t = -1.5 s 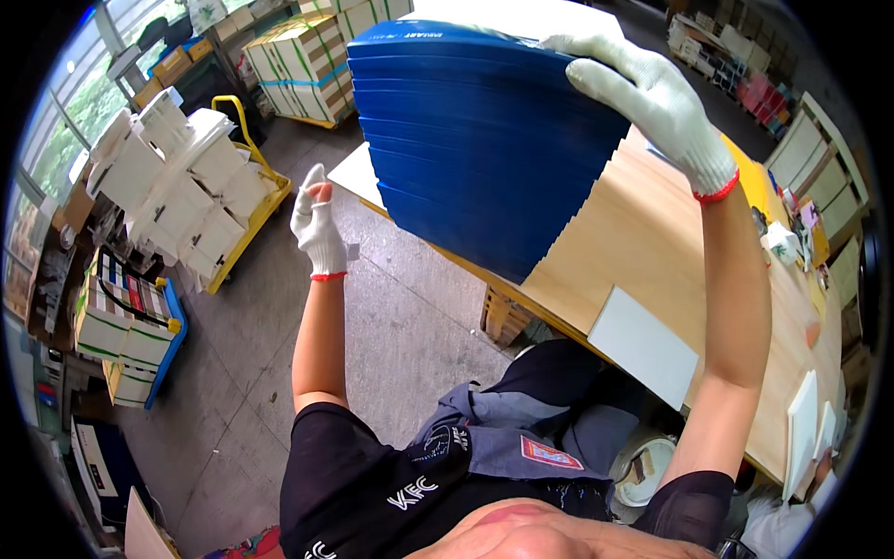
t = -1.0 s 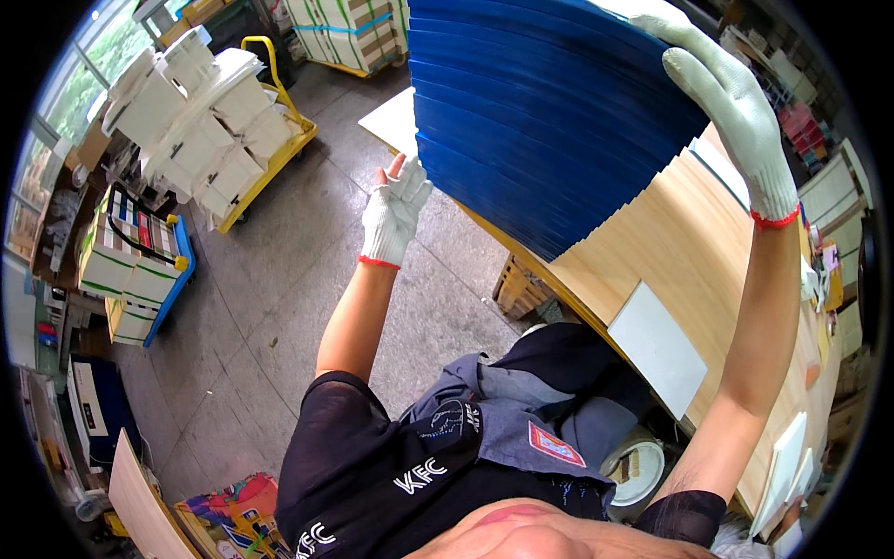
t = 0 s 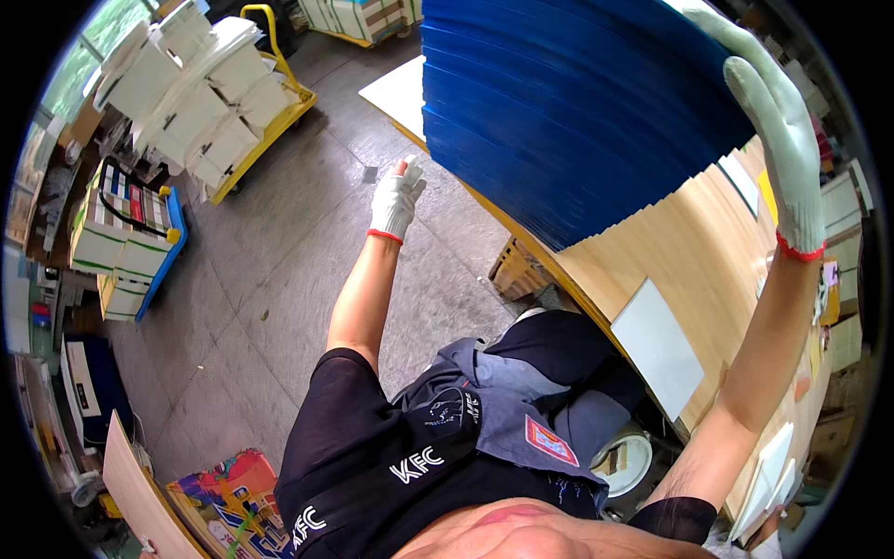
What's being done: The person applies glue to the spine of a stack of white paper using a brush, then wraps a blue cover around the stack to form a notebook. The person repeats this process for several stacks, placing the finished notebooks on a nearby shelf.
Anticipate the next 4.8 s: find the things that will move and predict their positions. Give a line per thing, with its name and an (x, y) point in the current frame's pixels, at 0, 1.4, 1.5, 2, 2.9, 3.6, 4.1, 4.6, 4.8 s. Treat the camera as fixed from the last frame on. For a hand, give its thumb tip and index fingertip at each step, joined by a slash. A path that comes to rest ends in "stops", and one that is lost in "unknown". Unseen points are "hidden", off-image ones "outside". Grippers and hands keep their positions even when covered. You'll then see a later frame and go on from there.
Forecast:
left hand: (388, 161)/(401, 158) (398, 172)/(402, 161) (390, 173)/(403, 165) (404, 180)/(416, 178) (627, 393)/(646, 373) outside outside outside outside
right hand: (723, 67)/(700, 34) (716, 71)/(702, 34) (718, 72)/(705, 37) (710, 59)/(695, 28) (666, 347)/(678, 339) (640, 469)/(642, 461) (602, 491)/(606, 484) stops

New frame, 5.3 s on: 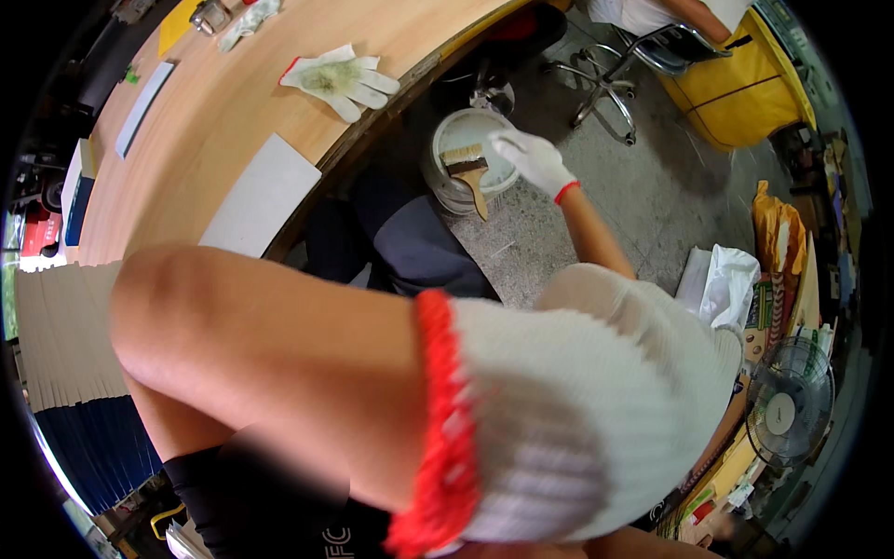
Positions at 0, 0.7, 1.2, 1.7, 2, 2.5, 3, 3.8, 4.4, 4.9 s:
left hand: (653, 440)/(661, 408) (360, 119)/(351, 79) (365, 81)/(347, 58) (368, 79)/(363, 44) (349, 82)/(360, 60) (366, 6)/outside outside outside (447, 40)/(432, 21) (442, 37)/(429, 23)
right hand: (498, 146)/(495, 140) (526, 46)/(533, 25) (544, 97)/(556, 74) (559, 137)/(569, 116) (573, 139)/(573, 125) (595, 61)/(581, 65) outside/(529, 16) (459, 15)/(464, 39) outside outside

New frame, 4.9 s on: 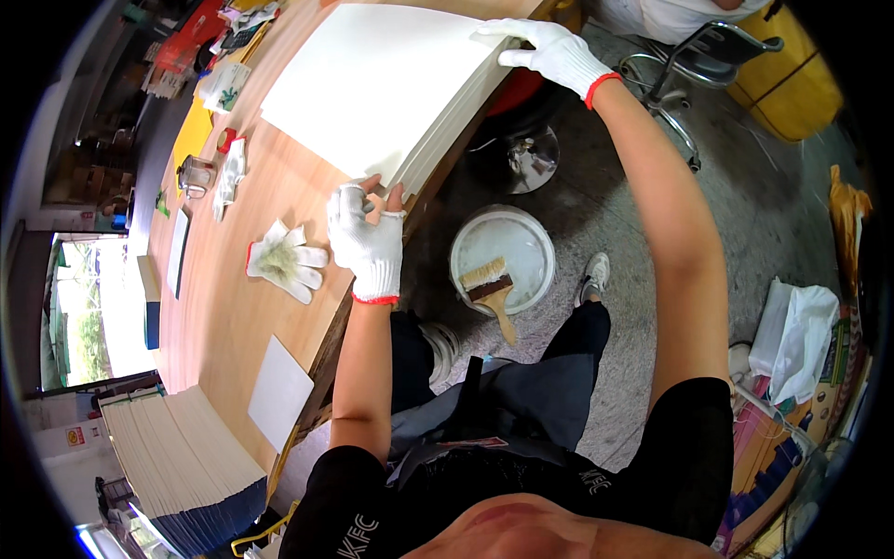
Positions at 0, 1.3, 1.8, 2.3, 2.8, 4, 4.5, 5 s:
stack of white paper: (387, 95) (384, 93) (390, 95) (371, 118) (360, 150) stops
wide wooden glue brush: (490, 289) (490, 289) (490, 289) (490, 289) (490, 289) (550, 238) (498, 249) (502, 255)
round white bucket lid: (503, 261) (503, 261) (503, 261) (503, 261) (503, 261) (462, 269) (435, 289) (440, 286)
left hand: (396, 190)/(372, 181) (278, 105)/(256, 103) (275, 101)/(283, 101) (256, 138)/(261, 136) (193, 144)/(174, 140) (436, 300)/(426, 297) (427, 327)/(420, 323) (431, 326)/(424, 323)
right hand: (503, 55)/(483, 28) (455, 108)/(486, 115) (428, 123)/(459, 117) (404, 153)/(452, 139) (481, 264)/(501, 236) (559, 273)/(554, 262) (508, 272)/(513, 268) (503, 278)/(508, 278)

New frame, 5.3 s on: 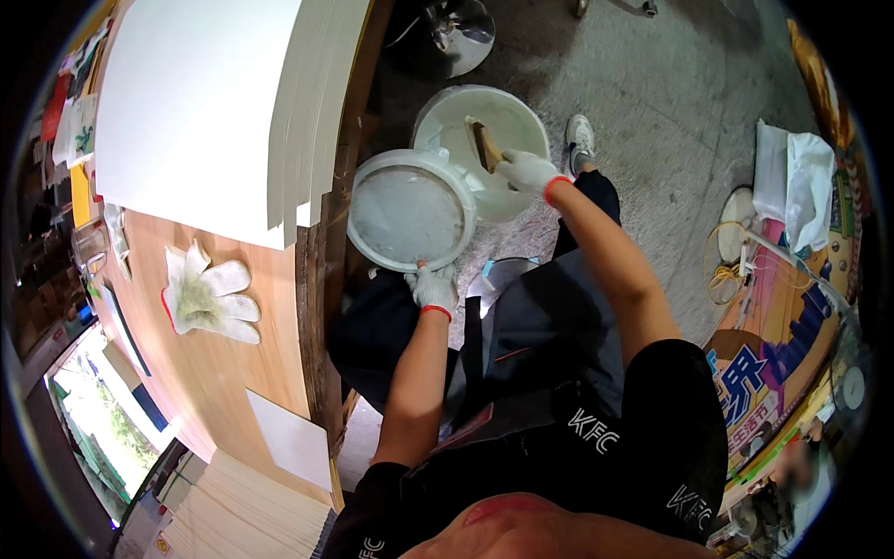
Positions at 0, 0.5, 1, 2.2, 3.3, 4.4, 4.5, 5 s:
wide wooden glue brush: (483, 144) (539, 146) (511, 149) (575, 81) (439, 41) (351, 237) (320, 197) (498, 77)
round white bucket lid: (409, 211) (406, 208) (407, 207) (474, 153) (573, 175) stops
left hand: (421, 259)/(407, 259) (420, 257)/(408, 256) (416, 254)/(407, 255) (449, 203)/(417, 194) (203, 160)/outside (208, 138)/outside (212, 140)/outside (214, 135)/outside
right hand: (501, 170)/(502, 165) (581, 171)/(572, 188) (539, 182)/(523, 180) (595, 156)/(566, 122) (497, 74)/(470, 42) (432, 291)/(414, 224) (416, 267)/(392, 196) (519, 171)/(521, 104)

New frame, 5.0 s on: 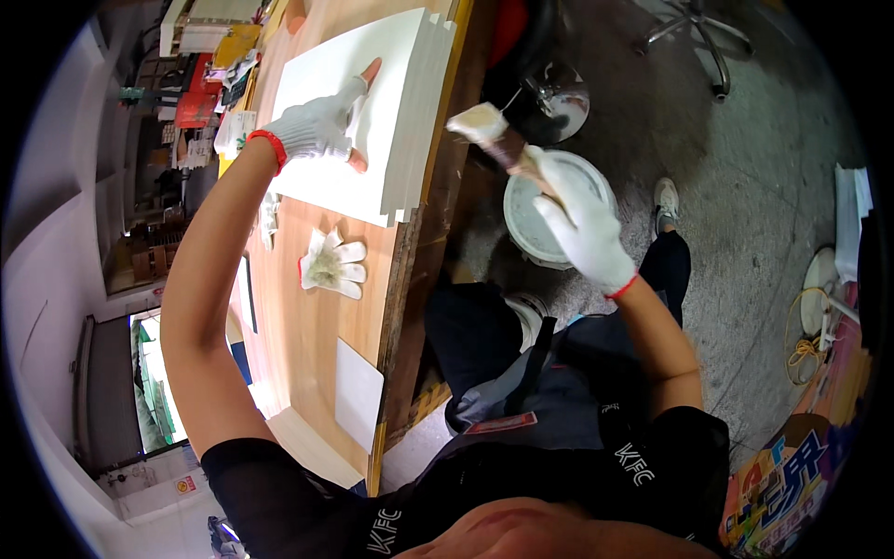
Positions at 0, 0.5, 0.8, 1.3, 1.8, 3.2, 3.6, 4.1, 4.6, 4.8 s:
wide wooden glue brush: (506, 145) (444, 136) (444, 220) (475, 46) (447, 92) (489, 73) (426, 196) (430, 200) (450, 155) (452, 239)
right hand: (538, 206)/(533, 161) (475, 210)/(473, 163) (474, 275)/(465, 232) (484, 116)/(492, 79) (469, 137)/(470, 96) (506, 113)/(506, 79) (460, 257)/(447, 212) (460, 264)/(450, 215) (475, 214)/(472, 171) (483, 281)/(475, 236)

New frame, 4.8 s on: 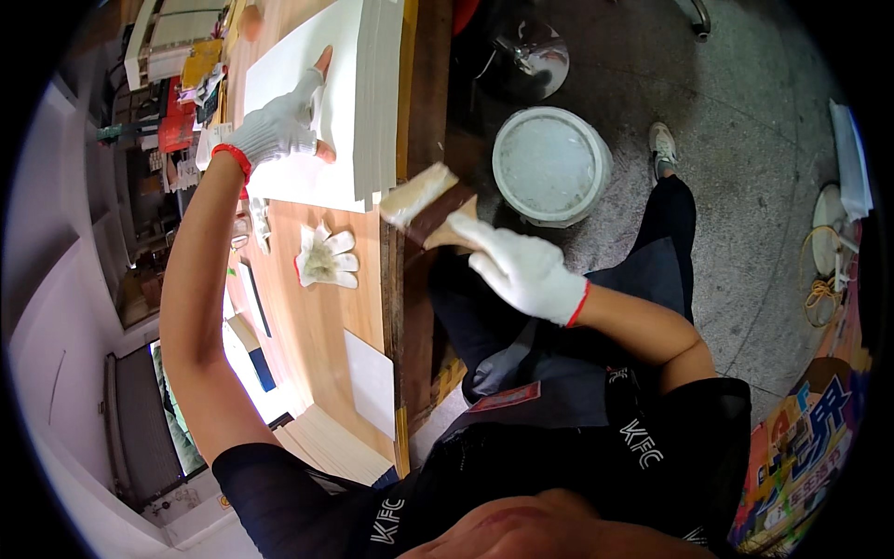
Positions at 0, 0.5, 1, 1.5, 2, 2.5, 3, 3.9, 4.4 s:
wide wooden glue brush: (437, 212) (439, 189) (410, 72) (392, 108) (413, 13) (411, 35) (405, 212) (533, 194) (516, 226)
thin white paper booklet: hidden hidden hidden hidden hidden hidden hidden (291, 116) (288, 160)
left hand: (327, 155)/(327, 48) (328, 153)/(330, 49) (328, 155)/(328, 53) (328, 155)/(328, 68) (326, 155)/(332, 52) (321, 159)/(332, 49) (338, 143)/(331, 56) (313, 163)/(331, 169) (279, 216)/(286, 205)
right hand: (475, 251)/(460, 206) (478, 241)/(463, 202) (445, 130)/(440, 85) (427, 167)/(425, 118) (438, 74)/(440, 42) (439, 68)/(441, 35) (447, 260)/(437, 214) (549, 232)/(544, 209) (430, 5)/(425, 67)

